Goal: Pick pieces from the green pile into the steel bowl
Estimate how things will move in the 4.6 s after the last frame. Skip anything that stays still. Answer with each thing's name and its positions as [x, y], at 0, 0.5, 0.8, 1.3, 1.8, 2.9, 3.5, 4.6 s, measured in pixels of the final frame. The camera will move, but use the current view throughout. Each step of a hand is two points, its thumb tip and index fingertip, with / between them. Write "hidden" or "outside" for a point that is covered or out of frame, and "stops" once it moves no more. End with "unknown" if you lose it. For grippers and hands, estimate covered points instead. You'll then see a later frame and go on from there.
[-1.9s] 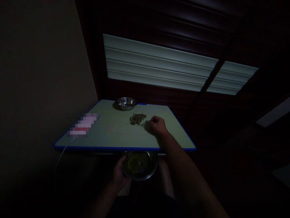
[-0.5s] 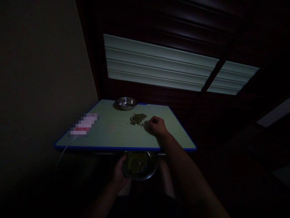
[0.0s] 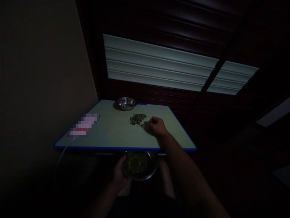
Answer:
clear plastic scraper: [146, 126] [146, 126] [146, 126] [145, 125] [144, 125] [137, 127] [141, 126] [141, 140]
right hand: [149, 123]/[149, 125] [149, 123]/[149, 125] [148, 123]/[149, 124] [147, 123]/[147, 124] [146, 123]/[146, 124] [140, 125]/[139, 125] [146, 124]/[146, 124] [140, 139]/[143, 138]

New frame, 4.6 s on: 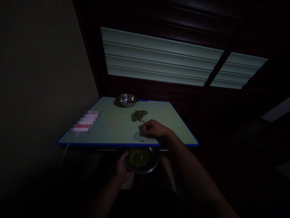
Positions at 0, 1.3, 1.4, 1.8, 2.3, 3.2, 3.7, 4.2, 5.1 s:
clear plastic scraper: [142, 136] [149, 117] [150, 118] [148, 119] [147, 121] stops
right hand: [141, 135]/[144, 134] [154, 118]/[153, 116] [154, 118]/[153, 117] [152, 119]/[151, 118] [150, 120]/[149, 120] stops

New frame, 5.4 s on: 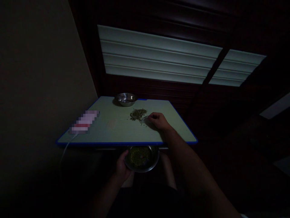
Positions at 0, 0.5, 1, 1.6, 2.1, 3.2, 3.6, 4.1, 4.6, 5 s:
clear plastic scraper: [145, 120] [146, 120] [146, 121] [146, 121] [144, 121] [143, 125] [145, 124] [141, 131] [139, 135] [137, 137]
right hand: [148, 118]/[149, 119] [148, 119]/[149, 120] [148, 119]/[149, 120] [147, 118]/[148, 120] [147, 119]/[148, 120] [146, 123]/[147, 122] [148, 124]/[150, 124] [143, 131]/[146, 131] [140, 135]/[145, 135] [139, 137]/[144, 137]

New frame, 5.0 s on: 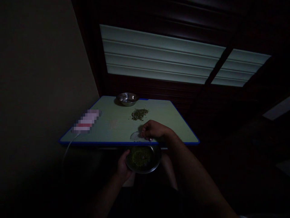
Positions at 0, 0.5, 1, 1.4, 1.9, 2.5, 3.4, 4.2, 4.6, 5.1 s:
clear plastic scraper: [139, 137] [139, 137] [150, 116] [150, 116] [148, 119] [147, 118] [147, 121] stops
right hand: [141, 137]/[145, 137] [141, 139]/[145, 138] [152, 116]/[153, 115] [153, 116]/[153, 115] [152, 118]/[152, 119] stops

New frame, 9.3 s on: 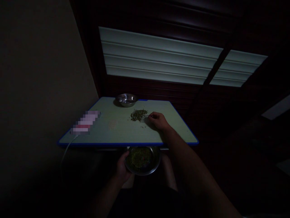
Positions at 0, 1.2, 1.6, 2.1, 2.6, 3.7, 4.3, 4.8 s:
clear plastic scraper: [145, 119] [145, 120] [145, 121] [143, 124] [141, 132] [151, 116] [148, 116] [148, 117]
right hand: [148, 118]/[149, 119] [148, 118]/[149, 120] [148, 119]/[149, 120] [145, 123]/[147, 123] [143, 133]/[146, 131] [154, 114]/[154, 114] [151, 116]/[151, 116] [151, 117]/[151, 118]

